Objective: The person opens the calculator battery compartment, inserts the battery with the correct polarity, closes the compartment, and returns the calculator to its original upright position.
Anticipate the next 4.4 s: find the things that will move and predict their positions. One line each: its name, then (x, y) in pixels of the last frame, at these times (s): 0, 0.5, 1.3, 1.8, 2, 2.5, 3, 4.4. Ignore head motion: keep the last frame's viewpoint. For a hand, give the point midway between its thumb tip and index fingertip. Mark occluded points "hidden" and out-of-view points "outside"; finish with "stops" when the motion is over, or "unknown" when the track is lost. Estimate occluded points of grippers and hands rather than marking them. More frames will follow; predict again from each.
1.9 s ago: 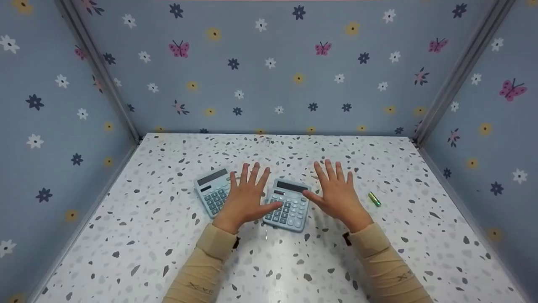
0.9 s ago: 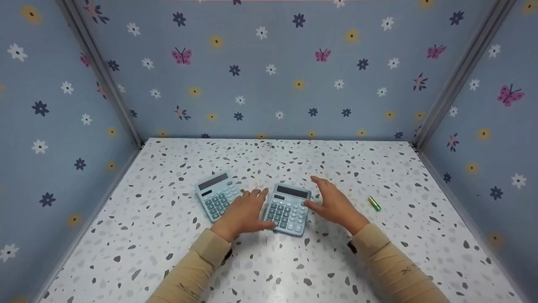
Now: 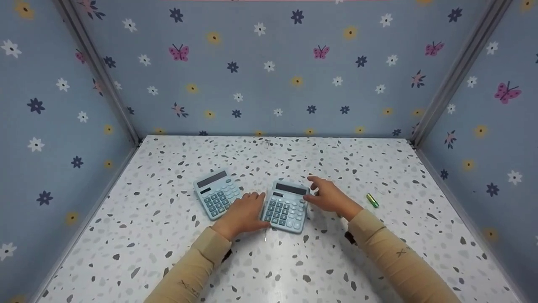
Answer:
light blue calculator: (287, 206) (287, 206) (287, 206) (288, 199) (290, 195) (292, 193) (295, 198) (293, 189)
left hand: (262, 205) (262, 209) (264, 218) (268, 206) (268, 200) (269, 195) (278, 204) (271, 188)
right hand: (300, 183) (298, 185) (297, 187) (299, 180) (301, 176) (304, 175) (304, 181) (307, 173)

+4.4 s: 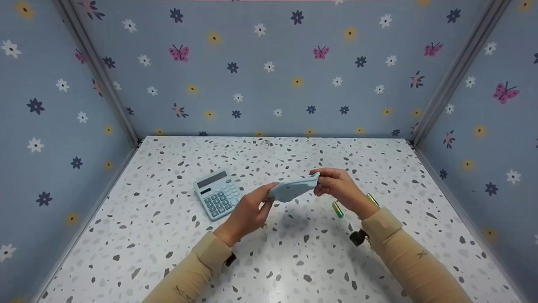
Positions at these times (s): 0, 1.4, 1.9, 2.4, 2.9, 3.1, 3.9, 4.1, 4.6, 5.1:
light blue calculator: (293, 189) (291, 193) (289, 199) (288, 202) (287, 199) stops
right hand: (307, 173) (308, 170) (305, 176) (303, 177) (300, 173) (297, 174) (290, 180) stops

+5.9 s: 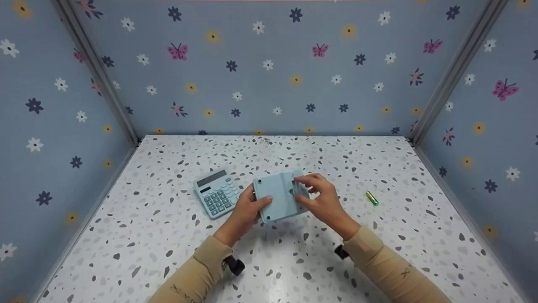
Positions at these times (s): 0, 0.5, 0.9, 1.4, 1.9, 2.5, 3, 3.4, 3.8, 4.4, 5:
light blue battery cover: (298, 189) (298, 189) (300, 187) (302, 185) (305, 188) (308, 195) (311, 198) (313, 203) (313, 209) (313, 217) (313, 223)
right hand: (288, 184) (288, 185) (293, 180) (296, 181) (299, 184) (301, 191) (305, 195) (306, 199) (306, 206) (307, 215) (306, 220)

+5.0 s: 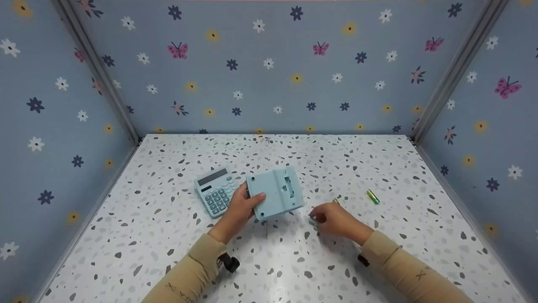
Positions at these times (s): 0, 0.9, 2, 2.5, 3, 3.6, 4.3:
right hand: (307, 219) (307, 219) (309, 208) (313, 204) (319, 202) (323, 200) (329, 197)

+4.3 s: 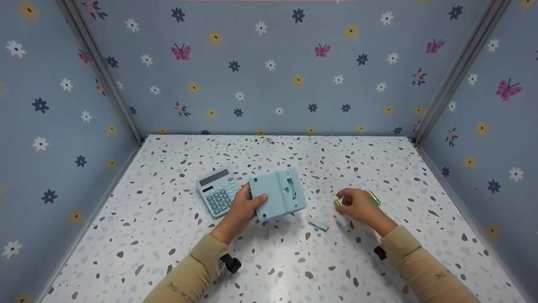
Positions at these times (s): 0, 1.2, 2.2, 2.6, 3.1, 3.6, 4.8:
green and gold battery: (339, 205) (338, 205) (338, 204) (338, 203) (338, 200) (336, 195) (330, 189)
right hand: (330, 198) (330, 201) (330, 203) (330, 202) (329, 199) (327, 193) (322, 186)

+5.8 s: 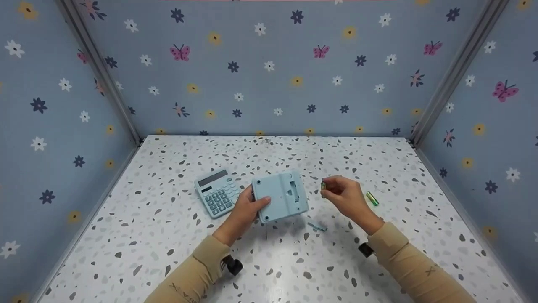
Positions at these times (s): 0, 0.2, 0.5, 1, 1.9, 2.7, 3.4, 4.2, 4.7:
green and gold battery: (324, 188) (322, 187) (321, 187) (316, 187) (305, 191) (301, 196) stops
left hand: (263, 185) (263, 186) (264, 186) (266, 186) (269, 187) (271, 189) stops
right hand: (315, 183) (314, 183) (313, 183) (308, 183) (298, 183) (295, 187) (298, 187) (302, 179) (301, 180)

